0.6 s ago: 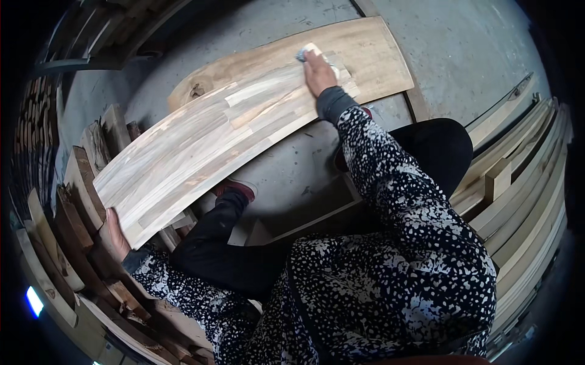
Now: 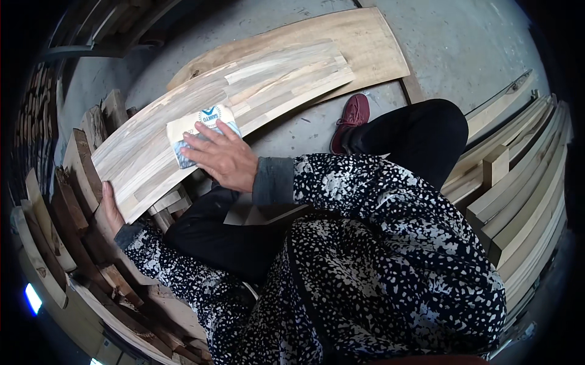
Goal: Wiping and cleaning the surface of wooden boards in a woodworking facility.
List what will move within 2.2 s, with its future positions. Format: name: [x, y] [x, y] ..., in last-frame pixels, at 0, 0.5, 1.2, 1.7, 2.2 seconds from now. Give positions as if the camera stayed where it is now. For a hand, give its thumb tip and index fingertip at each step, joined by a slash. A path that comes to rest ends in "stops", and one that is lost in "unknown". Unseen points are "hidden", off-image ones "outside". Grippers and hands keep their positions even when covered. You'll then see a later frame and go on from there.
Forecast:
pale laminated wooden board: [215, 109] [207, 117] [190, 130] [200, 122] [207, 99]
white wiping cloth with blue print: [201, 133] [319, 68] [299, 67] [189, 147] hidden
left hand: [103, 182]/[112, 176] [109, 176]/[117, 166] [108, 169]/[117, 158] [112, 169]/[121, 161] [112, 167]/[106, 149]
right hand: [211, 149]/[197, 133] [305, 74]/[306, 65] [292, 79]/[289, 68] [212, 160]/[187, 165] [346, 88]/[347, 77]

